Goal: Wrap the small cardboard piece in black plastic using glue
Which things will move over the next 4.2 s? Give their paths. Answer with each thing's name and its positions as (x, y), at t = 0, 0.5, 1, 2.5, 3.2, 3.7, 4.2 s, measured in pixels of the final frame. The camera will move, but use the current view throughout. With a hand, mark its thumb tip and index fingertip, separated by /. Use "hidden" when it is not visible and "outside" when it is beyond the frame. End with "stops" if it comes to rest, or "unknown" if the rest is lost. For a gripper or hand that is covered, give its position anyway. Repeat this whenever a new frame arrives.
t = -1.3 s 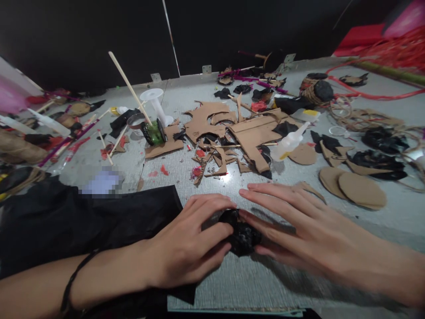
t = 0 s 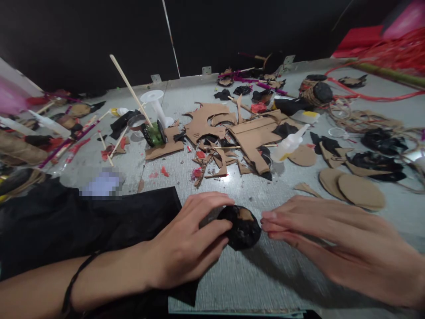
left hand: (221, 235)/(234, 229) (222, 233)/(240, 225) (224, 237)/(234, 233) (240, 261)/(236, 238) (239, 267)/(236, 233) (234, 254)/(245, 230) (226, 211)/(219, 239)
right hand: (287, 223)/(262, 222) (269, 229)/(254, 220) (263, 245)/(243, 223) (276, 227)/(249, 233) (333, 301)/(233, 231) (272, 255)/(279, 257) (267, 242)/(264, 252)

